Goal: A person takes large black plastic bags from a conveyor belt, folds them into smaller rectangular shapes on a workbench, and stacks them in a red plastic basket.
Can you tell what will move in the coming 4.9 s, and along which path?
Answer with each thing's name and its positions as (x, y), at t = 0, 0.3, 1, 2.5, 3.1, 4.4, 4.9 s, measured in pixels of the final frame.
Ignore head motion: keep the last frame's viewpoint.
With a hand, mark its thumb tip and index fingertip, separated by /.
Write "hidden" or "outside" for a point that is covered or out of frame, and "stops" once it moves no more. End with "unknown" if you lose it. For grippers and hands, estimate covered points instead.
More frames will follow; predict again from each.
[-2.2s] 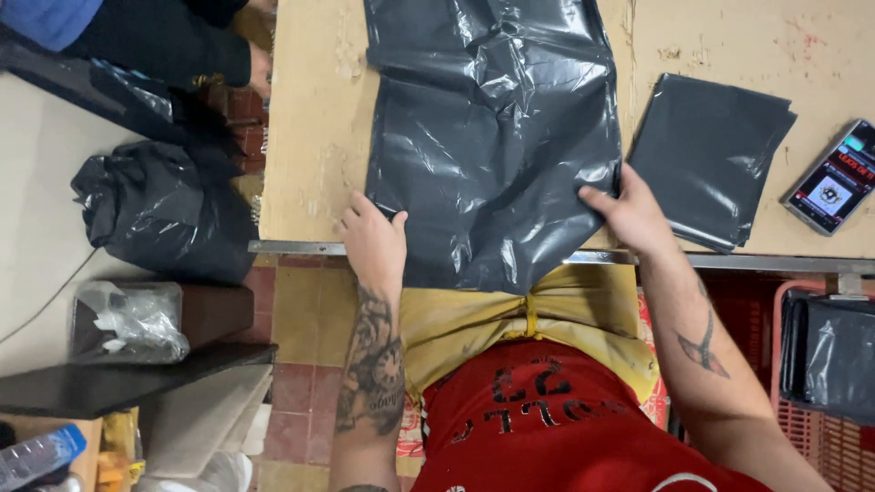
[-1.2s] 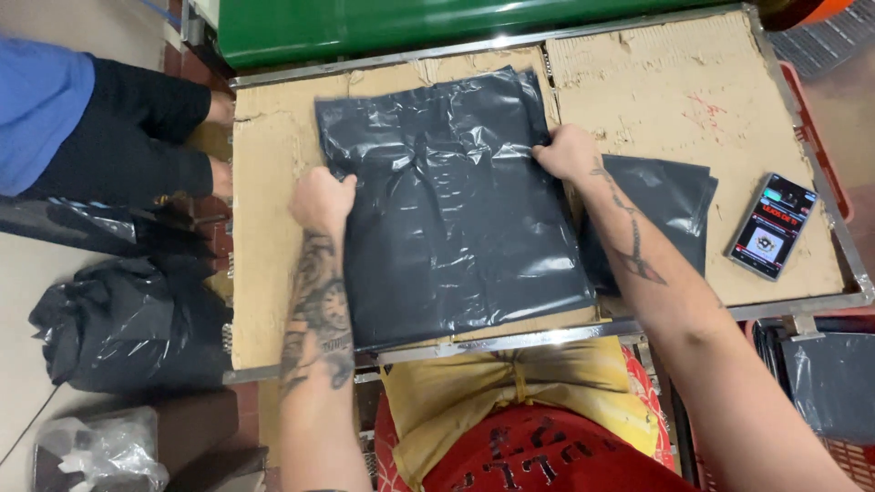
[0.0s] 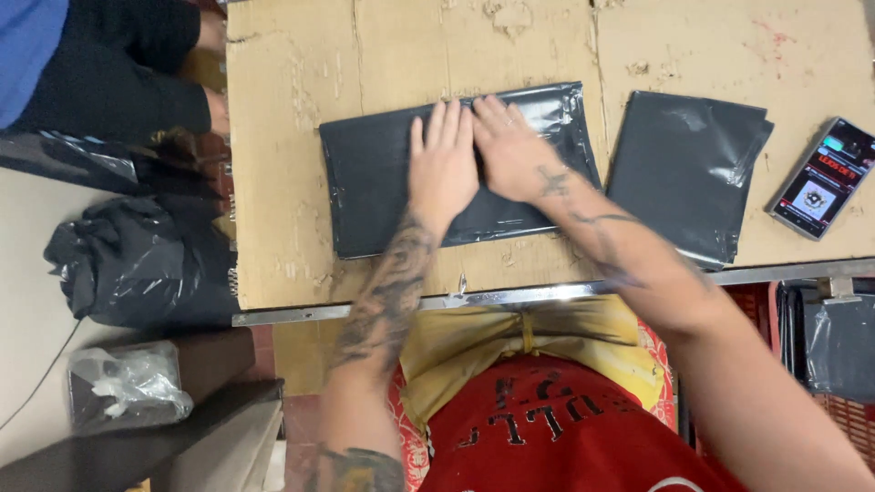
black plastic bag: (458, 171) (458, 168) (493, 181) (700, 159) (485, 209) (481, 215) (625, 216)
folded black plastic bag: (686, 175) (686, 175) (686, 175) (708, 178) (485, 216) (491, 222) (733, 190)
left hand: (458, 146)/(459, 113) (378, 207)/(329, 184) (539, 277)/(518, 227) (628, 225)/(600, 201) (462, 231)/(412, 175) (479, 186)/(455, 155) (685, 242)/(673, 211)
right hand: (498, 156)/(479, 117) (457, 148)/(494, 90) (564, 131)/(561, 107) (725, 128)/(731, 96) (511, 202)/(492, 156) (503, 183)/(516, 120) (670, 262)/(677, 239)

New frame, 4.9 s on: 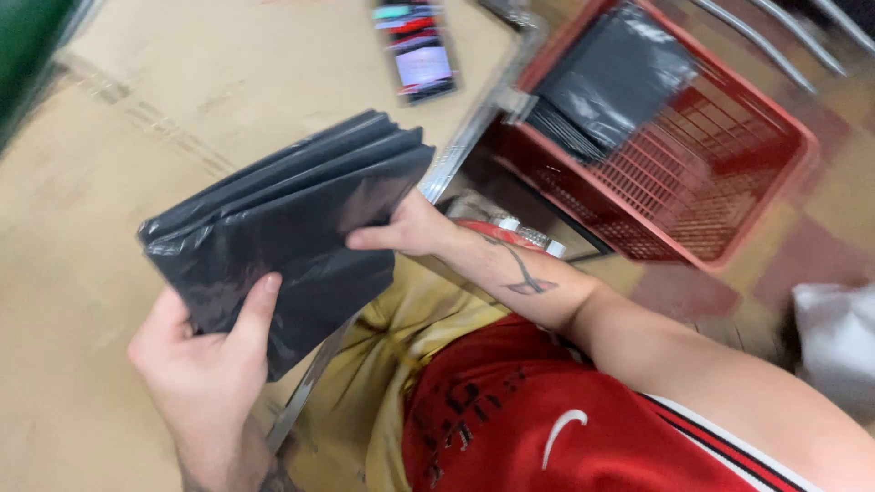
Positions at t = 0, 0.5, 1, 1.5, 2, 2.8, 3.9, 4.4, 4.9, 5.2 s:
black plastic bag: (287, 253) (502, 137) (617, 74) stops
folded black plastic bag: (280, 191) (509, 115) (613, 80) hidden hidden hidden hidden hidden hidden hidden
left hand: (277, 279)/(245, 266) (327, 227)/(308, 201) (209, 338)/(178, 330) (160, 329)/(144, 327) (159, 332)/(135, 323) stops

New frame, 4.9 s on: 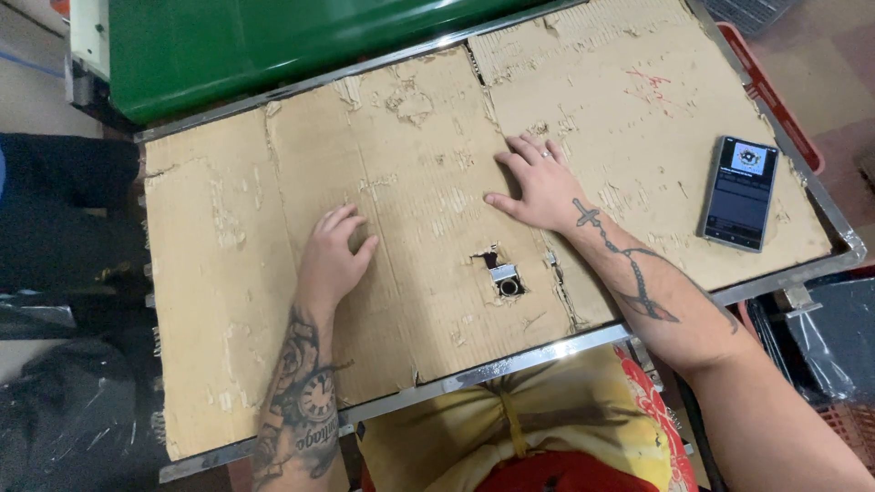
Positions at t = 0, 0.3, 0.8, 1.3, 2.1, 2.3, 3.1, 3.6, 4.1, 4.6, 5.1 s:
black plastic bag: hidden hidden hidden hidden hidden outside (570, 87) (612, 272) (538, 193) (562, 143) (556, 203)
left hand: (374, 237)/(365, 220) (374, 236)/(365, 220) (373, 238)/(365, 220) (370, 223)/(362, 215) (267, 49)/(293, 56) (241, 51)/(286, 63) (496, 205)/(534, 143) (434, 323)/(452, 300) (450, 129)/(440, 129) (443, 114)/(444, 99) (454, 200)/(469, 202)
right hand: (488, 199)/(497, 158) (488, 199)/(499, 159) (490, 199)/(500, 159) (489, 193)/(498, 156) outside outside (695, 145)/(670, 134) (850, 373)/(772, 287) (626, 120)/(645, 105) (686, 97)/(686, 60) (686, 218)/(650, 204)

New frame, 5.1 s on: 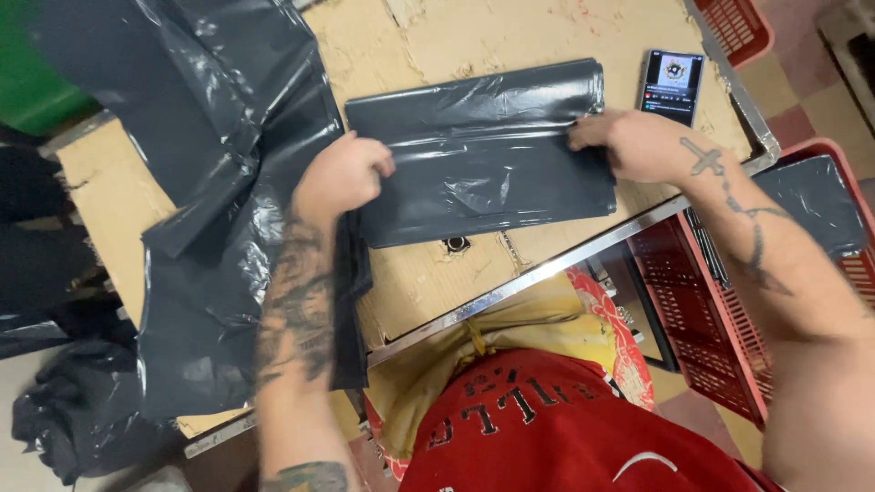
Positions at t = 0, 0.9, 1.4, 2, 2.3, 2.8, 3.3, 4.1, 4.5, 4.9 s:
black plastic bag: (479, 153) (532, 164) (546, 174) (532, 165) stops
black plastic bag: (219, 205) (219, 205) (219, 205) (222, 282) (329, 302) (334, 284) (338, 369) (346, 243) (340, 239) (308, 230)
left hand: (380, 165)/(396, 165) (479, 220)/(476, 231) (551, 211)/(496, 172) (288, 288)/(285, 286) (253, 369)/(210, 369) (310, 387)/(258, 427) outside (229, 249)/(224, 250) (223, 231)/(220, 227) (208, 256)/(194, 242)
right hand: (599, 150)/(566, 140) (492, 98)/(487, 76) (485, 155)/(473, 109) (405, 225)/(391, 224) (440, 245)/(418, 246) (457, 273)/(460, 220) (565, 307)/(535, 298) (364, 143)/(376, 127) (364, 143)/(370, 118) (384, 150)/(373, 131)

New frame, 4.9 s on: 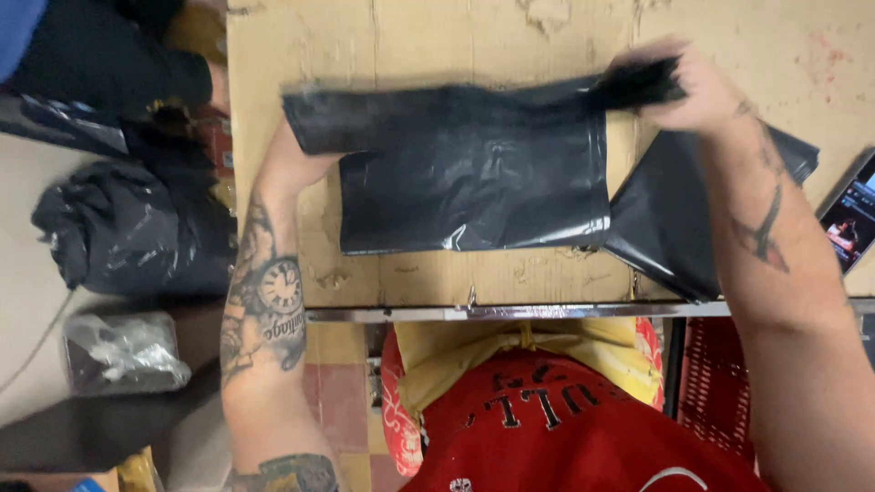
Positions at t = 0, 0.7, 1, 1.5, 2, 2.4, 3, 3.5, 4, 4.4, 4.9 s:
black plastic bag: (690, 205) (690, 205) (690, 205) (690, 205) (690, 205) (690, 205) (706, 214) (575, 208) (523, 200) (535, 192) (525, 200)
black plastic bag: (476, 157) (466, 167) (471, 170) (524, 197) (521, 191) (648, 141) (708, 198) (570, 198) (522, 195) (534, 186) (526, 192)
left hand: (364, 137)/(359, 116) (401, 175)/(361, 141) (402, 230)/(345, 213) (571, 276)/(561, 233) (479, 226)/(454, 198) (537, 217)/(536, 202) (639, 229)/(601, 201) (481, 161)/(473, 136) (545, 201)/(516, 145) (516, 218)/(462, 145) (512, 225)/(466, 151)
right hand: (601, 113)/(593, 88) (510, 146)/(549, 85) (390, 137)/(430, 89) (641, 106)/(621, 90) (525, 143)/(512, 87) (710, 103)/(700, 73) (746, 158)/(762, 132) (656, 198)/(683, 136) (540, 176)/(541, 128) (557, 165)/(568, 110) (534, 207)/(566, 124)

